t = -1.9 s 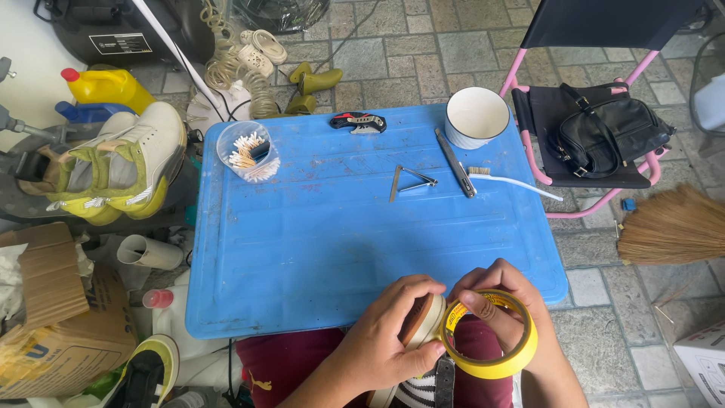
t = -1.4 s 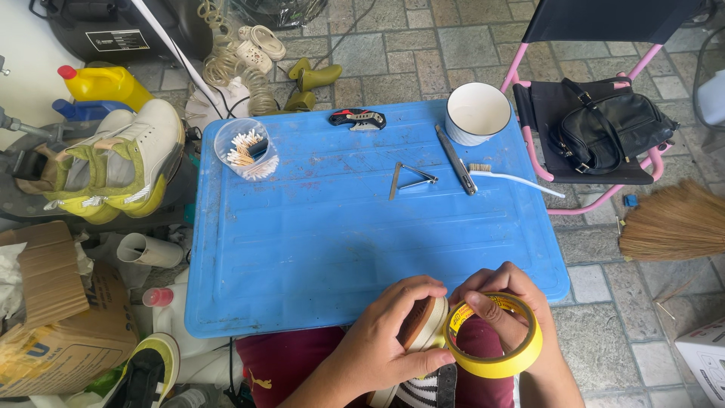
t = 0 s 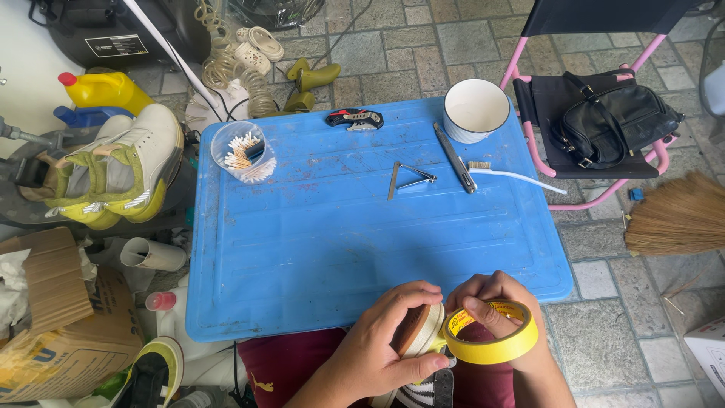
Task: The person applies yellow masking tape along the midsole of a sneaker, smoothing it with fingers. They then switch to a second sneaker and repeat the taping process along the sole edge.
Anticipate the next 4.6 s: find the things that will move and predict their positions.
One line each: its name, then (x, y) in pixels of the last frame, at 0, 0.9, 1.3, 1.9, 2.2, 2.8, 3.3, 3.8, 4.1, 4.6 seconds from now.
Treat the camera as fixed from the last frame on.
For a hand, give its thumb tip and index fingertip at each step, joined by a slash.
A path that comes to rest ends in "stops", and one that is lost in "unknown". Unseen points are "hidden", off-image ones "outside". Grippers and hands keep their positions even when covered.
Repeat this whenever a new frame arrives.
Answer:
yellow masking tape roll: (489, 332) (490, 332) (490, 330) (478, 340) (475, 336) (473, 333) (470, 334) (469, 335) (456, 335) (440, 341)
black sneaker with cream and brown sole: (421, 364) (421, 363) (420, 360) (415, 366) (409, 366) (409, 365) (408, 362) (405, 364) (400, 362) (382, 359)
left hand: (448, 366)/(436, 297) (448, 366)/(436, 296) (451, 373)/(433, 293) (423, 345)/(424, 300) (413, 345)/(421, 303) (407, 344)/(418, 305) (405, 362)/(413, 307) (416, 346)/(414, 309) (399, 334)/(404, 311) (372, 330)/(387, 312)
right hand: (470, 302)/(486, 310) (469, 295)/(486, 305) (470, 295)/(483, 304) (464, 300)/(477, 312) (463, 299)/(474, 311) (465, 299)/(472, 311) (468, 299)/(474, 312) (466, 297)/(476, 310) (453, 301)/(469, 315) (438, 328)/(447, 315)

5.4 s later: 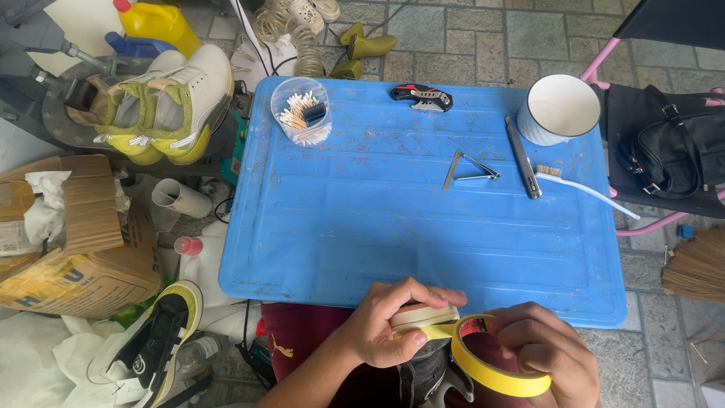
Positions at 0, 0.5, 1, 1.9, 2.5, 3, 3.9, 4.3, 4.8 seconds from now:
yellow masking tape roll: (501, 356) (496, 353) (483, 353) (483, 354) (482, 344) (482, 351) (483, 348) (482, 345) (478, 341)
left hand: (426, 331)/(436, 306) (424, 322)/(436, 304) (422, 322)/(429, 303) (418, 329)/(431, 310) (429, 321)/(428, 305) (411, 320)/(414, 307) stops
right hand: (479, 372)/(522, 360) (478, 371)/(517, 356) (471, 372)/(503, 361) (483, 349)/(497, 358) (489, 346)/(495, 349) (515, 367)/(498, 345) (491, 366)/(474, 332) (487, 361)/(471, 325) (485, 361)/(472, 324)

